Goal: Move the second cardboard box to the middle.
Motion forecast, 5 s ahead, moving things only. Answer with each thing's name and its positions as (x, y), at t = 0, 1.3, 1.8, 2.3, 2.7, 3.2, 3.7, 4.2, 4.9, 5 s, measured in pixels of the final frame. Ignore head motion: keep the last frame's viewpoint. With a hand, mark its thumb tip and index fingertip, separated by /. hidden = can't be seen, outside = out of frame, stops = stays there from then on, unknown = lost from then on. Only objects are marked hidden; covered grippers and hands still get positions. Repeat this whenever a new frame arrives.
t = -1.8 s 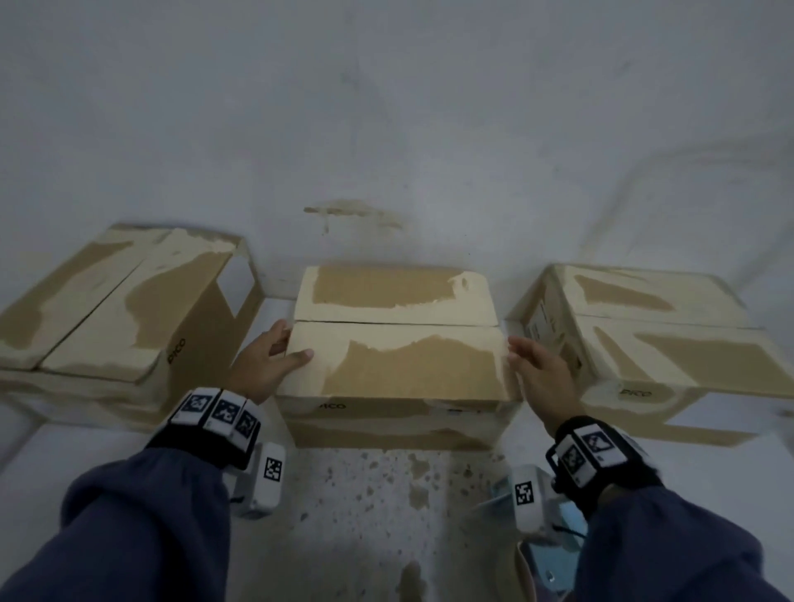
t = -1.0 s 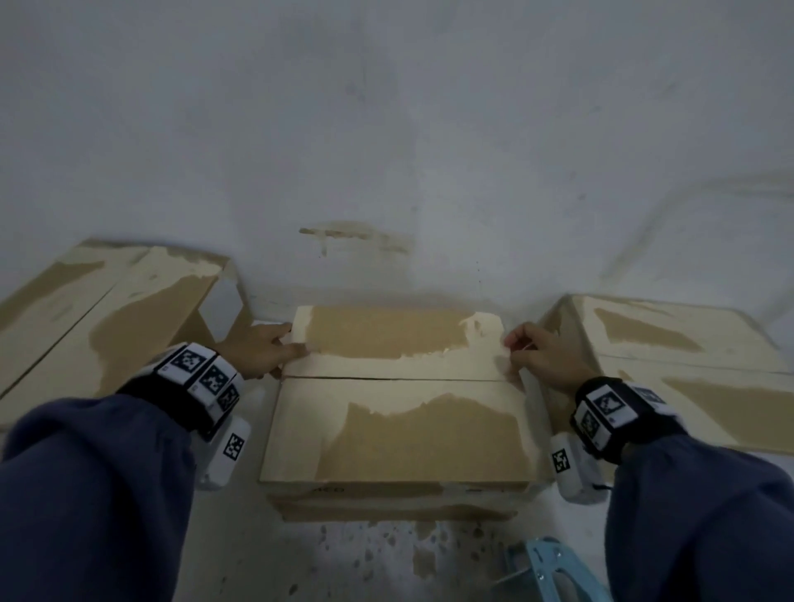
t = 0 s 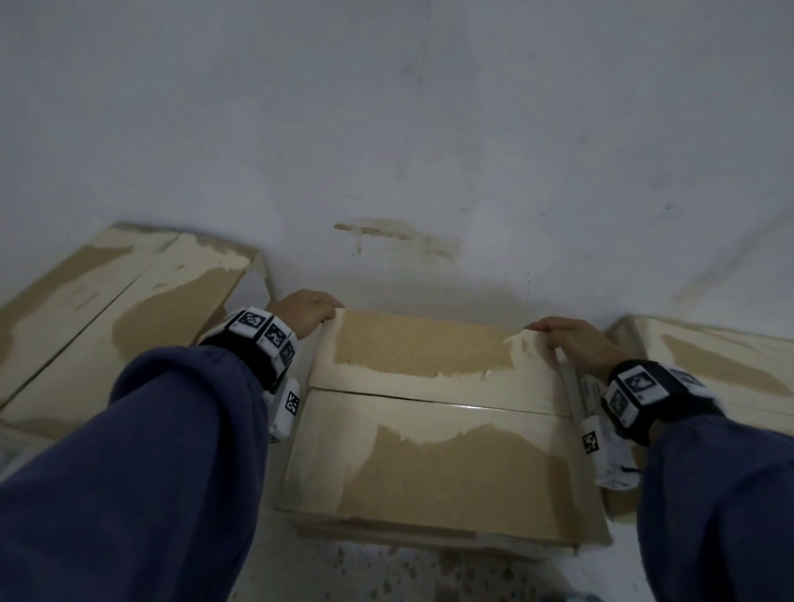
left hand: (329, 313)/(344, 314) (335, 368)/(336, 340) (328, 428)/(302, 383) (332, 386)/(313, 349) (309, 463)/(289, 421) (299, 479)/(294, 441) (275, 475)/(286, 454) (278, 473)/(285, 479) (304, 459)/(270, 436) (301, 458)/(281, 426)
right hand: (553, 344)/(525, 336) (566, 409)/(546, 395) (565, 481)/(566, 448) (541, 446)/(543, 402) (561, 483)/(572, 453) (570, 546)/(572, 478) (591, 526)/(593, 517) (589, 522)/(581, 527) (596, 503)/(573, 506) (594, 497)/(584, 484)

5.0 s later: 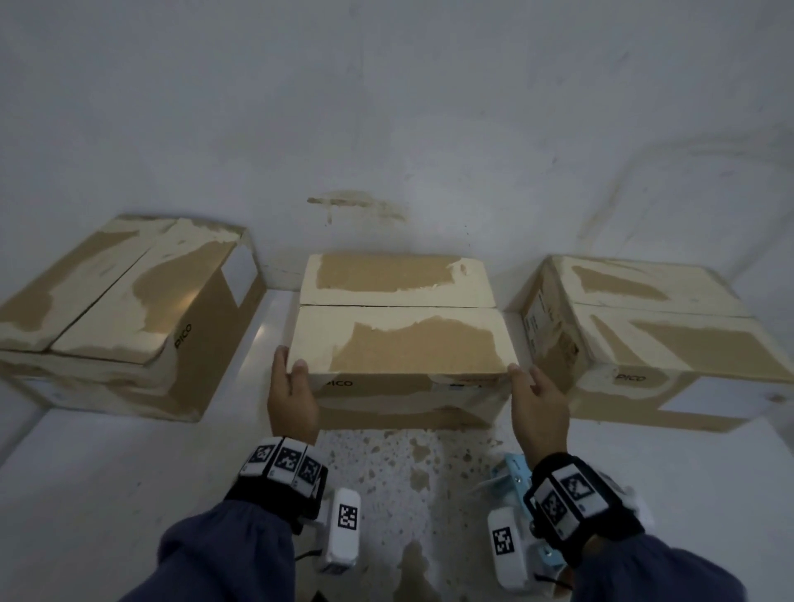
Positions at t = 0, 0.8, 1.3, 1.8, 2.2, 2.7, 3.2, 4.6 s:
cardboard box with torn surface: (401, 343) (401, 343) (401, 343) (401, 343) (401, 343) (413, 341) (464, 322) (481, 322)
cardboard box with torn surface and white label: (134, 317) (134, 317) (134, 317) (134, 317) (134, 317) (134, 317) (134, 317) (149, 321)
left hand: (296, 361)/(278, 346) (400, 316)/(375, 286) (376, 325)/(350, 291) (322, 305)/(305, 288) (334, 312)/(307, 282) (385, 393)/(371, 310) (436, 365)/(426, 294) (136, 402)/(138, 338)
right hand: (513, 364)/(512, 367) (398, 323)/(401, 293) (400, 330)/(411, 297) (488, 308)/(489, 293) (488, 314)/(486, 296) (435, 395)/(439, 326) (488, 363)/(489, 304) (181, 394)/(182, 362)

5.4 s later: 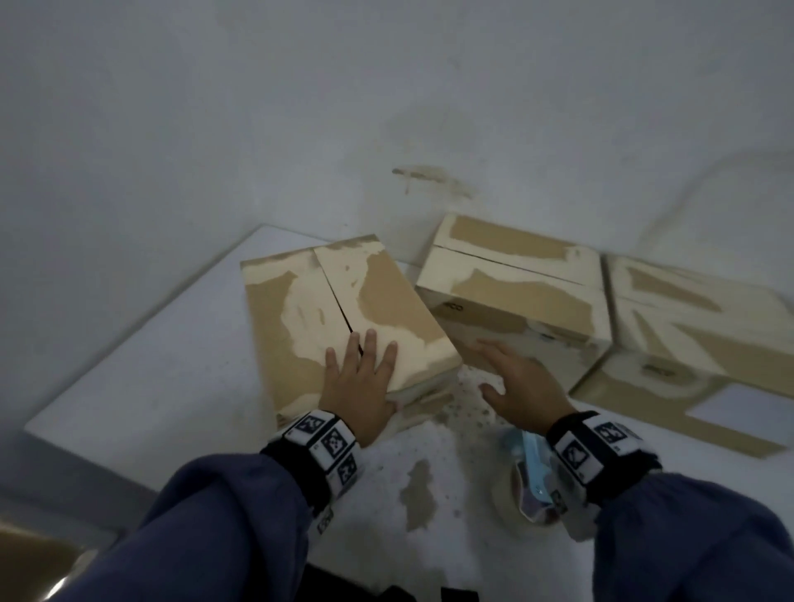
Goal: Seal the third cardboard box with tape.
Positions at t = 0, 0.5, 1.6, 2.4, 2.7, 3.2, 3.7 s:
cardboard box with torn surface and white label: (347, 333) (350, 350) (328, 343) stops
light blue tape dispenser with tape roll: (530, 474) (534, 472) (494, 267) (393, 285) (353, 272) (356, 285) (352, 286)
left hand: (401, 396)/(392, 337) (419, 410)/(400, 354) (407, 269)/(432, 345) (280, 232)/(284, 231) (278, 246)/(278, 239) (286, 261)/(280, 253) (287, 261)/(271, 263)
right hand: (481, 386)/(469, 349) (587, 532)/(569, 463) (528, 305)/(481, 321) (373, 337)/(379, 328) (340, 315)/(340, 307) (340, 322)/(339, 312) (339, 324)/(338, 318)

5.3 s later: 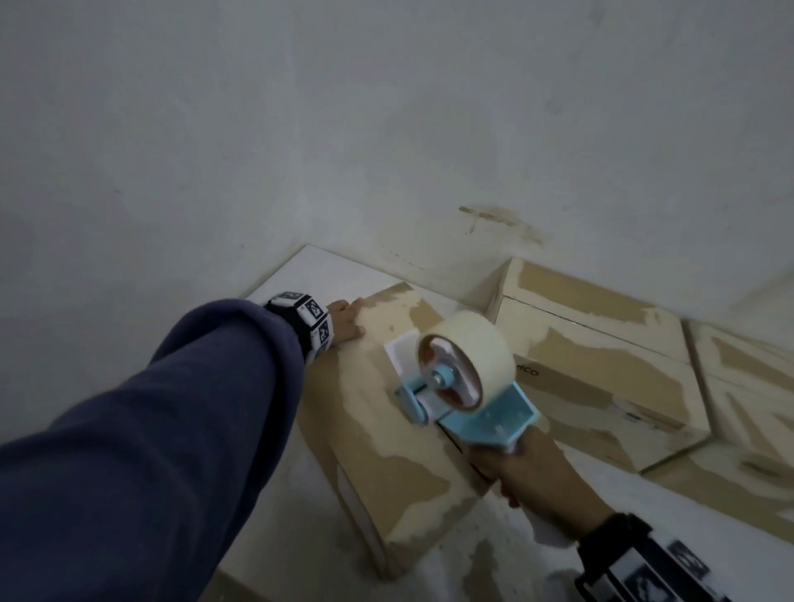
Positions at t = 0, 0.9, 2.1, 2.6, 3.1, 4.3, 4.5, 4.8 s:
cardboard box with torn surface and white label: (395, 420) (395, 420) (395, 420) (395, 420) (382, 379) (333, 440) stops
light blue tape dispenser with tape roll: (464, 385) (432, 365) (531, 480) (500, 463) (563, 430) (402, 359) (412, 364) (407, 371)
left hand: (357, 330)/(351, 302) (429, 438)/(369, 371) (446, 449)/(441, 383) (426, 415)/(418, 364) (439, 449)/(422, 378) (313, 331)/(352, 377) (298, 331)/(351, 388) (313, 360)/(343, 391)
right hand: (465, 446)/(471, 449) (444, 425)/(450, 426) (532, 557)/(538, 543) (505, 533)/(511, 516) (554, 490)/(575, 492) (399, 431)/(411, 424) (396, 435)/(413, 437) (390, 443)/(403, 439)

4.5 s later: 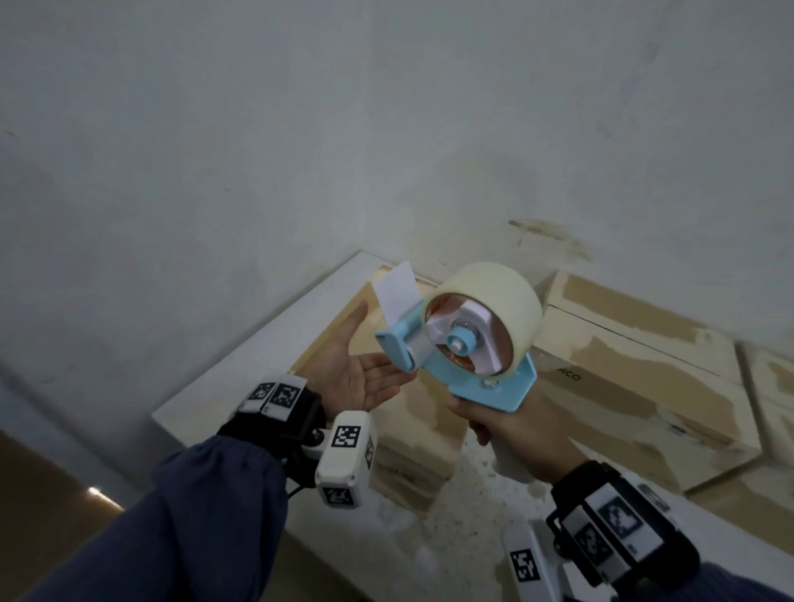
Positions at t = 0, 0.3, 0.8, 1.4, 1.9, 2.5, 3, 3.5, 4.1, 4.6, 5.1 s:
cardboard box with torn surface and white label: (397, 403) (397, 403) (397, 403) (397, 403) (397, 403) (397, 403) (397, 403) (397, 403) (397, 403) (397, 403) (426, 353)
light blue tape dispenser with tape roll: (469, 340) (464, 347) (434, 355) (402, 413) (388, 411) (393, 367) (444, 374) (517, 429) (547, 448) (510, 440) (525, 430)
left hand: (370, 308)/(410, 363) (379, 336)/(403, 366) (360, 352)/(372, 356) (265, 372)/(270, 380) (283, 373)/(289, 376) (313, 333)/(305, 306) (367, 357)/(319, 315) (391, 367)/(340, 312) (470, 423)/(427, 356) (450, 431)/(420, 371) (462, 440)/(431, 420)
right hand: (451, 401)/(467, 402) (446, 408)/(458, 404) (428, 414)/(437, 409) (404, 464)/(404, 450) (391, 459)/(418, 446) (401, 411)/(409, 400) (458, 437)/(465, 428) (530, 484)/(534, 458) (560, 507)/(561, 466) (529, 501)/(530, 478) (538, 503)/(537, 476)

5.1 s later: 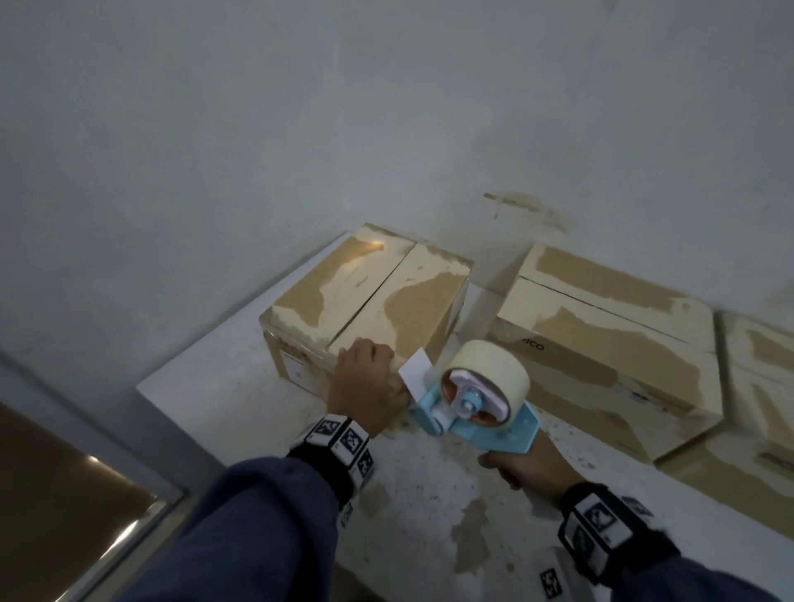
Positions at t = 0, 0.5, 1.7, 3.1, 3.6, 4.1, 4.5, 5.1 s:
cardboard box with torn surface and white label: (367, 320) (355, 355) (398, 353) stops
light blue tape dispenser with tape roll: (476, 397) (504, 332) (553, 283) (520, 365) (512, 360) (504, 355) (500, 319) (539, 405)
left hand: (410, 407)/(385, 389) (283, 402)/(304, 363) (470, 252)/(498, 330) (476, 277)/(476, 279) (476, 282)/(470, 286) (469, 278)/(472, 275) (464, 318)/(468, 283) (473, 315)/(472, 273)
right hand: (485, 467)/(484, 442) (489, 389)/(500, 386) (515, 339)/(528, 346) (474, 401)/(481, 411) unknown

